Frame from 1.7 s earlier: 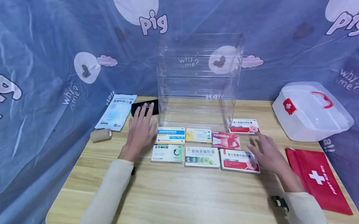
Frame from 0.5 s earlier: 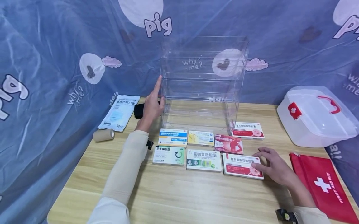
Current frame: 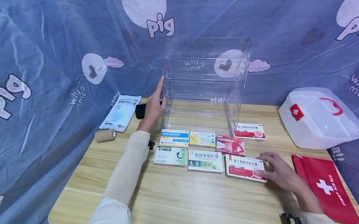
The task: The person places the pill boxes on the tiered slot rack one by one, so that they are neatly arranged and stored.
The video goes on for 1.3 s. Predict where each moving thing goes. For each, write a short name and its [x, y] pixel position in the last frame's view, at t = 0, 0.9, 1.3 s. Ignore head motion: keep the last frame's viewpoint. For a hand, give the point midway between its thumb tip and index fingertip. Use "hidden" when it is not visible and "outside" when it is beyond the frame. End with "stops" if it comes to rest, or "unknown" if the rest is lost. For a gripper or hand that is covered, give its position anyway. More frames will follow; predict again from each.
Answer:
red and white medicine box: [246, 169] [244, 108] [222, 50]
right hand: [261, 168] [269, 107] [247, 42]

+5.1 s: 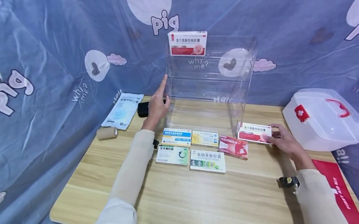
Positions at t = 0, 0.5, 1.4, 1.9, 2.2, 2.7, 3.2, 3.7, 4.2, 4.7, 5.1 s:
red and white medicine box: [255, 133] [265, 120] [259, 51] [249, 26] [237, 26] [228, 40] [226, 43] stops
right hand: [273, 131] [286, 124] [287, 44] [274, 16] [261, 15] [254, 28] [251, 33] [258, 41] [257, 97] [249, 150] [247, 154]

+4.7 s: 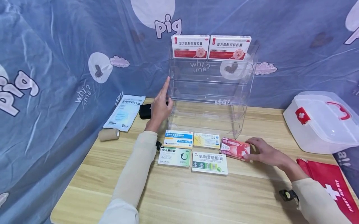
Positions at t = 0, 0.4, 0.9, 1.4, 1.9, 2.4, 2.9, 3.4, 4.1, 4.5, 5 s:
small red medicine box: [235, 149] [235, 149] [236, 143] [236, 92] [220, 60] [199, 68] [184, 68] stops
right hand: [250, 150] [248, 154] [252, 143] [255, 91] [238, 55] [219, 62] [202, 63] [208, 79] [223, 150] [222, 166] [221, 168]

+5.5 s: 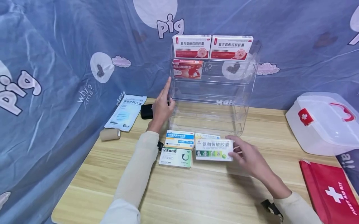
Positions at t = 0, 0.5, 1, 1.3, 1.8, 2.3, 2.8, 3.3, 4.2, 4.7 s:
white medicine box with green picture strip: [214, 150] [226, 104] [229, 60] [221, 66] [219, 70] stops
yellow and white medicine box: [208, 137] [208, 137] [208, 137] [208, 137] [208, 137] [208, 137] [208, 137] [207, 140] [207, 158] [206, 159]
right hand: [232, 147] [249, 102] [254, 52] [244, 56] [241, 63] [237, 72] [218, 130] [221, 147] [224, 148] [217, 160]

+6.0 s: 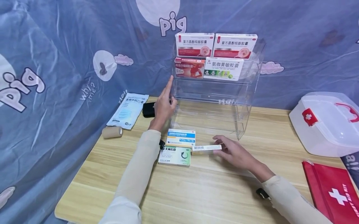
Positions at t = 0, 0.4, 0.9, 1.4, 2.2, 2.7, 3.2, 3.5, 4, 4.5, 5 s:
yellow and white medicine box: [208, 148] [206, 149] [216, 110] [216, 90] [191, 89] [188, 90] stops
pale green medicine box with ring logo: [174, 156] [174, 156] [174, 156] [174, 156] [174, 156] [174, 156] [174, 156] [175, 156] [186, 160] [191, 162] [208, 133]
right hand: [217, 146] [221, 145] [235, 109] [234, 86] [208, 87] [205, 94] [188, 147] [189, 154] [204, 160] [207, 161] [227, 133]

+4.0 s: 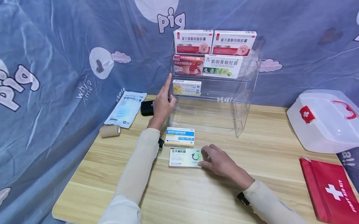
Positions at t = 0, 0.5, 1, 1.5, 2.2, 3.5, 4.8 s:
pale green medicine box with ring logo: [185, 158] [191, 160] [207, 131] [226, 88] [218, 88] stops
blue, white and orange medicine box: [180, 136] [180, 136] [180, 136] [180, 136] [180, 136] [180, 136] [194, 146]
right hand: [203, 158] [207, 159] [227, 131] [248, 88] [239, 84] unknown

